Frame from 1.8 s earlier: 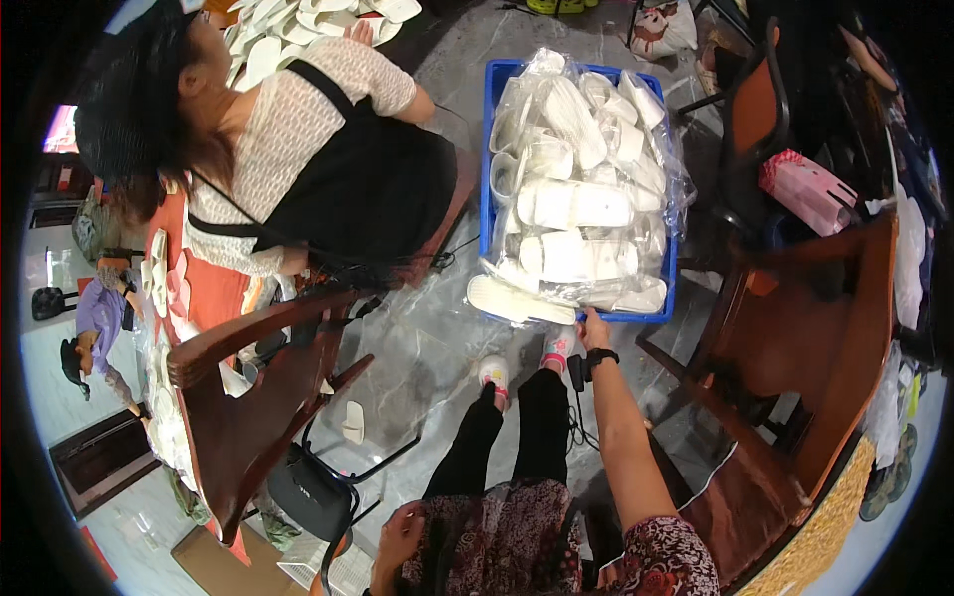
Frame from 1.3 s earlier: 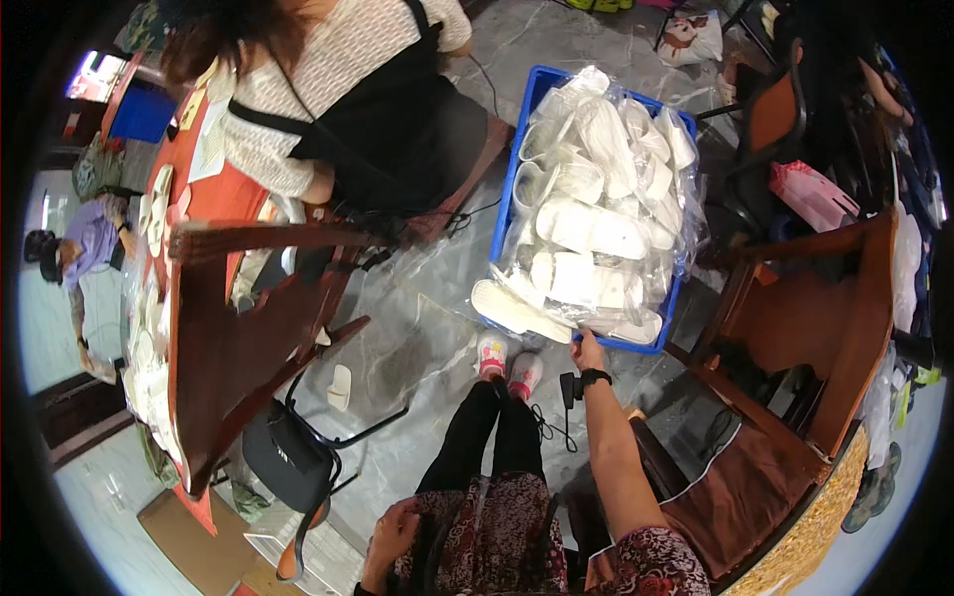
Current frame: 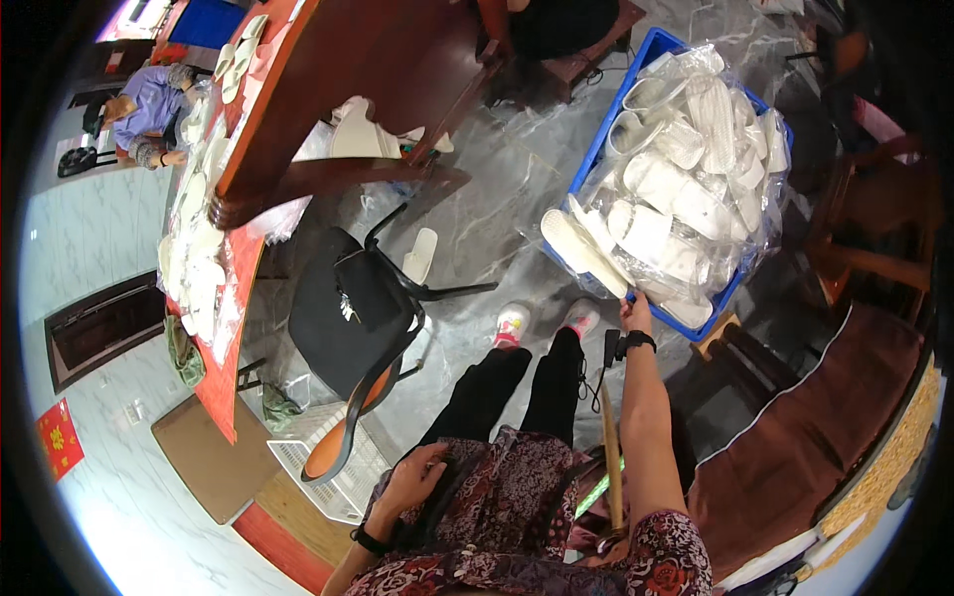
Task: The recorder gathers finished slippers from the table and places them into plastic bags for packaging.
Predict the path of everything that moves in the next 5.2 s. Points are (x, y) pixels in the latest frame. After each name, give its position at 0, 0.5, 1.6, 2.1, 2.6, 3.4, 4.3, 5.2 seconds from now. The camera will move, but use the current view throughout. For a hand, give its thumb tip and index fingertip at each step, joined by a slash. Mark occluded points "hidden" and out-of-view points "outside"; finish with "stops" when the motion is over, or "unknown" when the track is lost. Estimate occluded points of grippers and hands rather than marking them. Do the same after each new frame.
blue crate of bagged slippers: (678, 186) (638, 231) (554, 347) (510, 380) (488, 406) (457, 440) (425, 453) (444, 473)
left hand: (441, 466)/(442, 446) (395, 489)/(396, 472) (343, 512)/(346, 502) (327, 517)/(328, 508) (324, 527)/(325, 520) (332, 548)/(333, 542) (303, 528)/(305, 521) (371, 576)/(374, 571)
right hand: (635, 287)/(629, 293) (582, 328)/(577, 333) (486, 420)/(485, 422) (454, 443)/(451, 442) (438, 461)/(436, 461) (416, 484)/(415, 483) (390, 486)/(389, 484) (451, 536)/(451, 535)

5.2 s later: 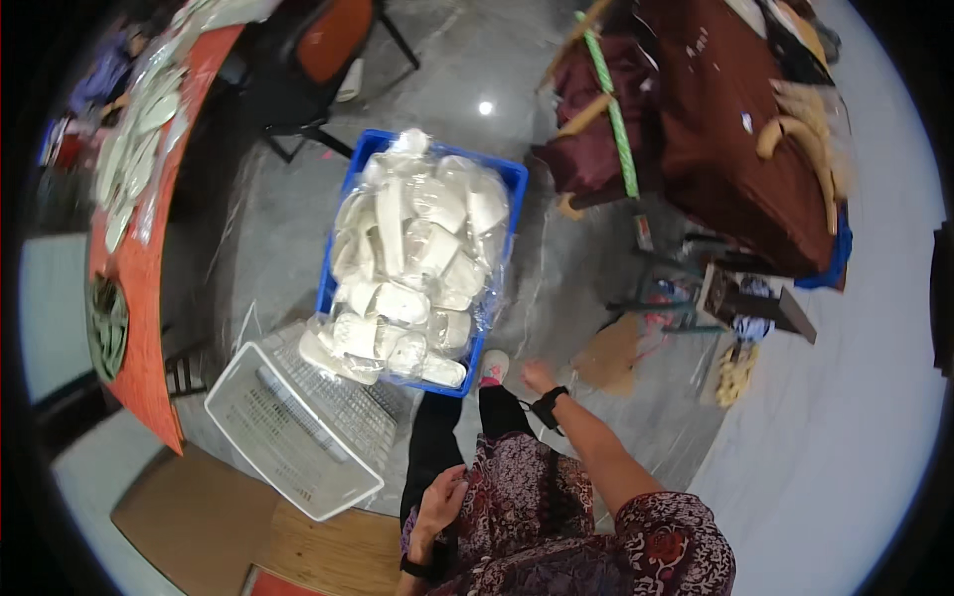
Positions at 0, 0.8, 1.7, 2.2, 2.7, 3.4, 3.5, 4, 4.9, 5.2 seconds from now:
blue crate of bagged slippers: (420, 262) (420, 262) (390, 297) (379, 301) (356, 300) (344, 285) (343, 284) (335, 286) (331, 295) (331, 295)
white plastic basket: (303, 417) (303, 417) (303, 417) (303, 417) (303, 417) (303, 417) (303, 417) (303, 417) (426, 453) (417, 445)
left hand: (453, 493)/(448, 477) (456, 438)/(455, 437) (444, 416)/(443, 421) (443, 424)/(439, 427) (437, 404)/(435, 401) (441, 394)/(436, 396) (441, 393)/(435, 396) (436, 377)/(427, 381) (511, 389)/(512, 402) (526, 387)/(525, 393)
right hand: (501, 376)/(501, 379) (486, 215)/(490, 203) (476, 199)/(484, 184) (474, 203)/(475, 193) (451, 223)/(447, 227) (434, 223)/(436, 229) (431, 222)/(433, 229) (409, 212)/(407, 217) (440, 207)/(442, 208) (484, 219)/(486, 220)

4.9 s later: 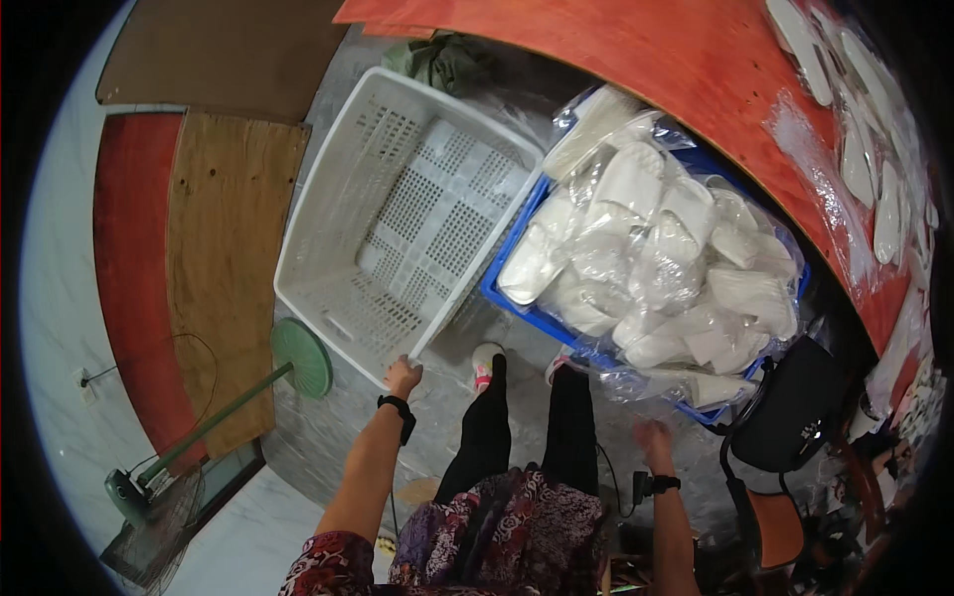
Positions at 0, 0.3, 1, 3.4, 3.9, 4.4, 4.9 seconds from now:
white plastic basket: (410, 223) (388, 241) (305, 431) (590, 591) (669, 569) (671, 540) (675, 534)
left hand: (419, 366)/(403, 355) (410, 380)/(404, 373) (389, 444)/(380, 442) (459, 547)/(465, 540) (507, 538)/(513, 530) (563, 523)/(569, 516) (613, 478)/(614, 472)
right hand: (650, 422)/(646, 421) (611, 459)/(608, 458) (558, 488)/(558, 485) (548, 538)/(539, 524) (568, 537)/(563, 528) (541, 523)/(542, 519) (553, 500)/(550, 486)

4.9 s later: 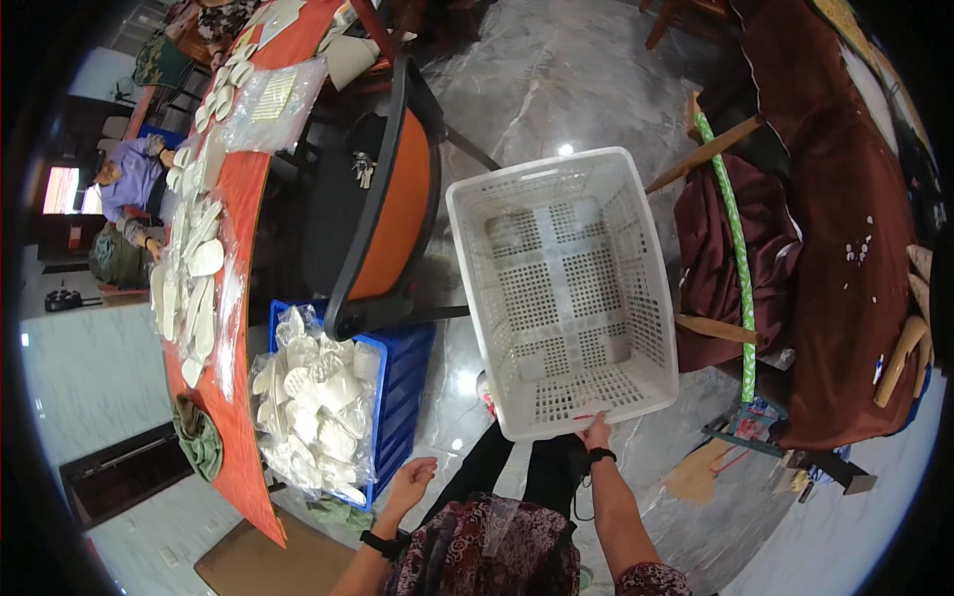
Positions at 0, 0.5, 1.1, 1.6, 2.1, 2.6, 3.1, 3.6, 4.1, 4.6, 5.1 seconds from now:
white plastic basket: (562, 294) (553, 285) (568, 238) (571, 194) (559, 109) (570, 49) outside outside stops
black and orange chair: (373, 209) (373, 209) (373, 209) (373, 209) (373, 209) (373, 209) (373, 209) (373, 209) (373, 209) (373, 209) (347, 231)
left hand: (430, 469)/(435, 461) (426, 467)/(432, 461) (410, 416)/(411, 402) (438, 407)/(441, 396) (473, 299)/(474, 290) (507, 116)/(505, 121) (507, 31)/(506, 35) outside/(477, 0) (428, 35)/(420, 45) (303, 342)/(300, 367) (304, 347)/(313, 350)
right hand: (602, 410)/(589, 412) (596, 404)/(579, 407) (586, 373)/(570, 375) (570, 327)/(560, 332) (580, 221)/(574, 226) (615, 133)/(617, 137) outside/(587, 0) (557, 73)/(556, 82) (552, 83)/(555, 91) (330, 152)/(361, 162) (365, 148)/(386, 156)

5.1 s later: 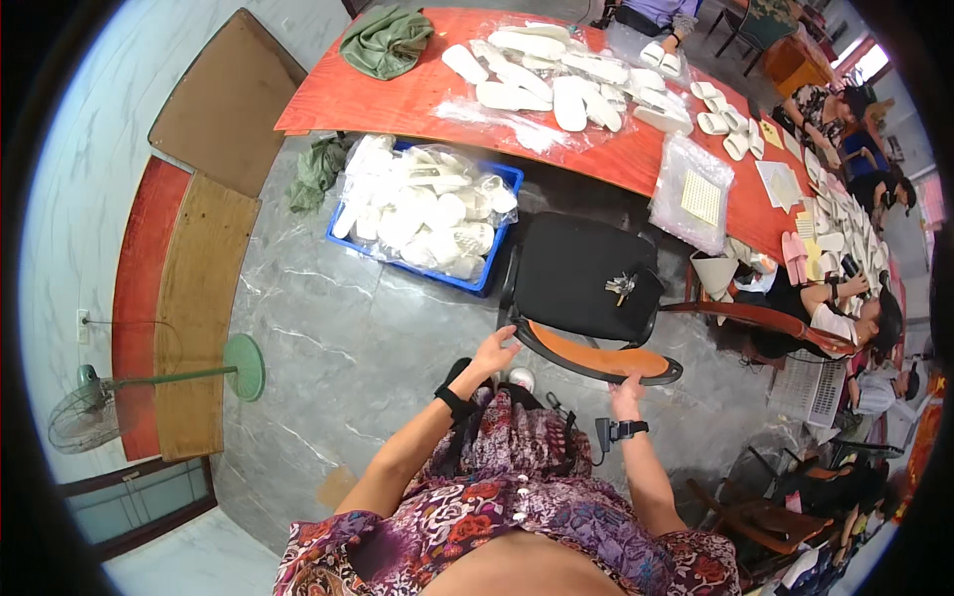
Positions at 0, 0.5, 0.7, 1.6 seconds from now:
left hand: (517, 344)/(510, 330) (397, 303)/(400, 298) (385, 274)/(390, 271) (387, 259)/(391, 258)
right hand: (638, 367)/(631, 369) (595, 373)/(591, 383) (587, 388)/(583, 398) (588, 380)/(585, 394)

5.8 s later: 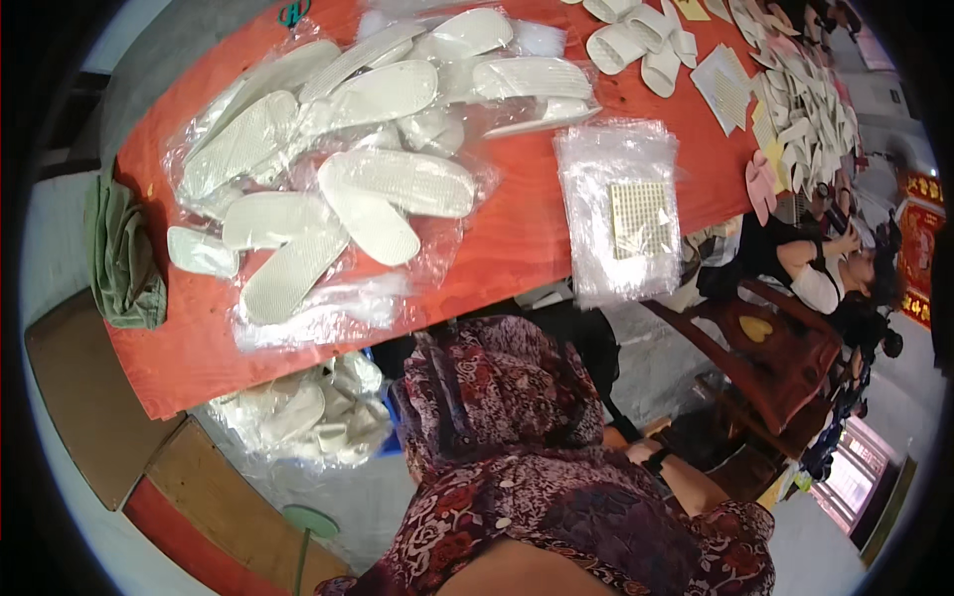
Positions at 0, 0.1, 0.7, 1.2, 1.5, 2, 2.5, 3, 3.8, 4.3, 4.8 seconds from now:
bagged pair of white slippers: (395, 201) (395, 201) (395, 201) (395, 201) (371, 196) (435, 227) (478, 290) (459, 307) (466, 287) (485, 285) (517, 282)
right hand: (633, 469)/(633, 468) (646, 457)/(644, 457) (661, 337)/(663, 335) (634, 291)/(635, 289) (483, 289)/(467, 260) (487, 300)/(472, 270) (527, 285)/(530, 262) (478, 275)/(462, 260) (548, 316)/(538, 301) (551, 280)/(550, 272) (602, 254)/(601, 246)

